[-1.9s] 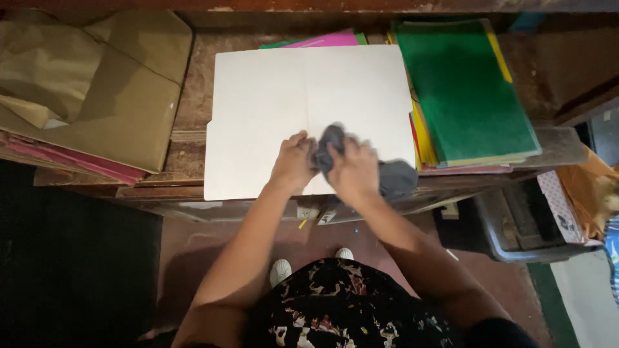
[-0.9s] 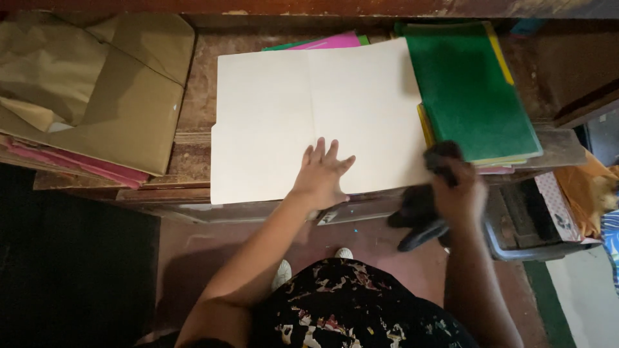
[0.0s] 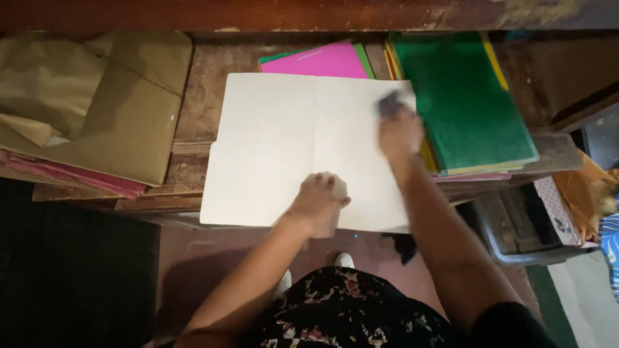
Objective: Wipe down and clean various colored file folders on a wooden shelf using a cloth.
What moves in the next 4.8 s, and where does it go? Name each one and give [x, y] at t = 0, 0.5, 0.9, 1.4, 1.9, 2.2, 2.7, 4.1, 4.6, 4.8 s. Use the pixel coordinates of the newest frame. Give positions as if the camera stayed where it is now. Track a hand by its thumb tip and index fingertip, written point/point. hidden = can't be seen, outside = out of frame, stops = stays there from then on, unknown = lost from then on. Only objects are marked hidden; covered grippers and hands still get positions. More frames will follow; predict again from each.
dark gray cloth: [391, 106] [378, 91] [377, 88] [384, 168] [389, 168] [389, 158] [392, 160] [348, 148] [351, 163] [353, 140]
white file folder: [313, 151] [303, 157] [305, 153] [304, 156] [300, 156] [298, 154] [298, 154] [370, 118] stops
left hand: [332, 223]/[345, 204] [320, 182]/[319, 142] [323, 183]/[320, 143] [315, 180]/[315, 142] [324, 176]/[315, 143] [325, 174]/[312, 144] [324, 176]/[311, 145] [344, 175]/[335, 156] [329, 175]/[311, 149] [326, 174]/[309, 149]
right hand: [382, 126]/[385, 121] [370, 105]/[376, 92] [372, 98]/[373, 92] [375, 178]/[390, 149] [379, 169]/[401, 150] [381, 162]/[400, 140] [381, 159]/[394, 139] [359, 157]/[354, 149] [328, 167]/[337, 146] [353, 148]/[358, 138]

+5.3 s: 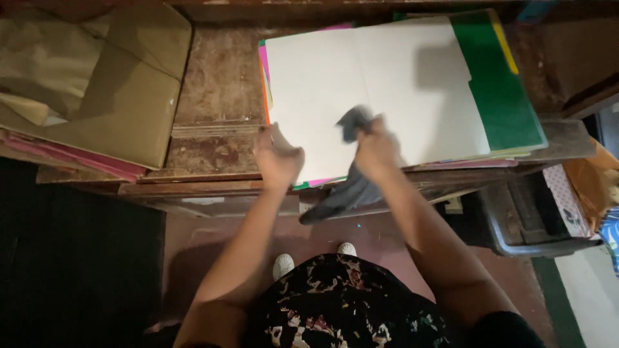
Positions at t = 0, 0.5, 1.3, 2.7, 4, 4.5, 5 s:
dark gray cloth: [352, 174] [312, 144] [382, 184] [361, 149] [337, 159] [444, 148] [421, 156]
white file folder: [371, 99] [369, 98] [375, 98] [404, 143] [352, 126] [359, 121] [358, 117]
left hand: [297, 153]/[276, 126] [268, 146]/[268, 127] [315, 140]/[280, 117] [313, 152]/[298, 132] [305, 66]/[305, 72] [335, 149]/[330, 128] [331, 150]/[307, 125]
right hand: [357, 140]/[355, 137] [315, 154]/[318, 151] [386, 164]/[381, 155] [316, 132]/[308, 117] [352, 124]/[353, 112] [466, 116]/[475, 103] [407, 132]/[418, 117]

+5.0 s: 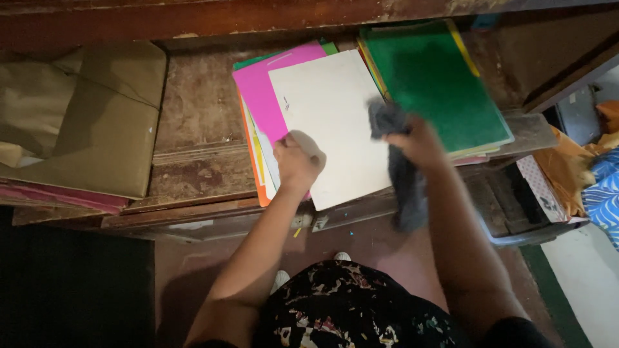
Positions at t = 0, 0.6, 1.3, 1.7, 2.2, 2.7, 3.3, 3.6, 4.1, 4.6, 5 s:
dark gray cloth: [400, 159] [402, 165] [466, 141] [453, 141] [454, 154] [379, 160] [366, 155] [335, 154] [339, 175] [382, 139] [353, 139]
white file folder: [337, 128] [345, 116] [419, 99] [423, 100] [425, 102] [438, 93] stops
pink file folder: [259, 97] [259, 97] [259, 97] [259, 97] [259, 97] [306, 125] [306, 118] [310, 116] [314, 116] [316, 127] [311, 126]
left hand: [315, 161]/[289, 139] [317, 148]/[295, 121] [392, 131]/[380, 104] [396, 128]/[387, 104] [380, 156]/[365, 122] [330, 210]/[328, 157] [321, 201]/[326, 183] [319, 203]/[311, 176] [319, 206]/[312, 180] [312, 190]/[293, 144] [313, 191]/[279, 138]
right hand: [384, 137]/[394, 123] [395, 138]/[403, 138] [471, 107]/[472, 107] [454, 118]/[467, 113] [461, 130]/[470, 120] [391, 132]/[383, 96] [356, 140]/[357, 117] [342, 153]/[344, 154] [347, 170]/[357, 161] [388, 121]/[390, 109] [336, 133]/[340, 127]

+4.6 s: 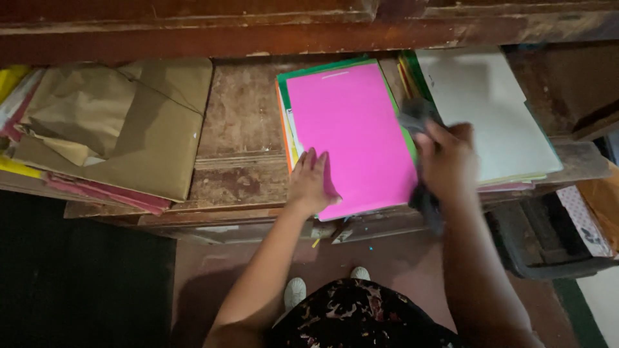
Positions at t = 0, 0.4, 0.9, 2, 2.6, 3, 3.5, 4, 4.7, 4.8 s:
dark gray cloth: [418, 155] [384, 150] [368, 125] [393, 174] [450, 196] [390, 170] [399, 141] [396, 106] [392, 172] [392, 179]
pink file folder: [352, 139] [346, 138] [345, 141] [343, 145] [358, 157] [357, 160] [358, 164] [357, 165] [356, 158] [357, 154]
left hand: [341, 201]/[324, 153] [343, 203]/[312, 147] [338, 206]/[313, 152] [314, 158]/[304, 147] [323, 161]/[310, 145] [320, 150]/[310, 139] [320, 151]/[315, 136] [319, 151]/[312, 138] stops
right hand: [426, 137]/[428, 124] [367, 143]/[371, 137] [369, 133]/[369, 126] [393, 162]/[396, 149] [454, 178]/[447, 171] [345, 157]/[352, 149] [370, 115]/[369, 103] [378, 101]/[382, 101] [357, 158]/[356, 149] [341, 169]/[337, 153]

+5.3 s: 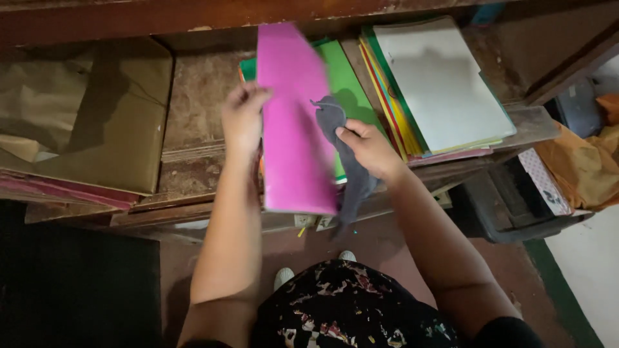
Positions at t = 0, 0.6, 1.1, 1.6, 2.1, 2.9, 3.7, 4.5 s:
dark gray cloth: [350, 159] [378, 175] [365, 153] [358, 168] [351, 175] [376, 137] [376, 143] [396, 169]
pink file folder: [294, 126] [305, 143] [329, 136] [328, 133] [326, 135] [343, 168] [340, 161] [327, 143]
left hand: [276, 92]/[269, 88] [358, 157]/[355, 137] [334, 133]/[334, 121] [302, 146]/[306, 135] [295, 148]/[280, 131] [317, 164]/[311, 151] [299, 153]/[296, 146] [388, 177]/[367, 146]
right hand: [333, 131]/[333, 137] [384, 179]/[383, 149] [364, 151]/[363, 143] [338, 156]/[345, 147] [357, 164]/[360, 155] [362, 117]/[361, 106] [337, 132]/[328, 119] [395, 149]/[397, 144]

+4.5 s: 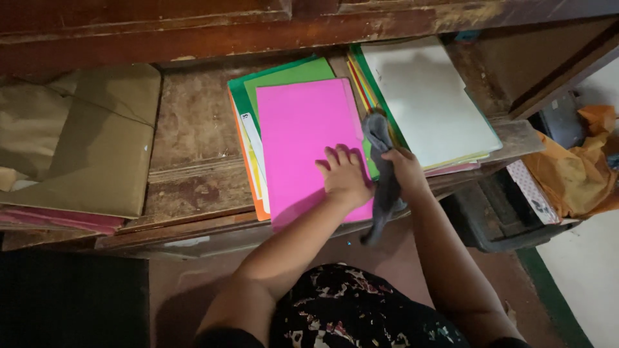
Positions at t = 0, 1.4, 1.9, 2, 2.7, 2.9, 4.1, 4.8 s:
dark gray cloth: [383, 174] [363, 181] [369, 179] [393, 176] [346, 184] [362, 156] [351, 172] [382, 190]
pink file folder: [313, 151] [307, 148] [274, 147] [289, 155] [300, 151] [299, 153] stops
left hand: [375, 182]/[352, 153] [326, 154]/[334, 149] [269, 152]/[270, 141] [285, 177]/[290, 158] [304, 182]/[291, 167] [298, 179]/[297, 159] [285, 157]/[289, 152] [285, 180]/[293, 161]
right hand: [381, 154]/[384, 150] [353, 176]/[353, 168] [364, 166]/[365, 153] [385, 164]/[390, 150] [304, 186]/[293, 167] [369, 141]/[367, 125] [341, 122]/[338, 106] [386, 176]/[402, 164]

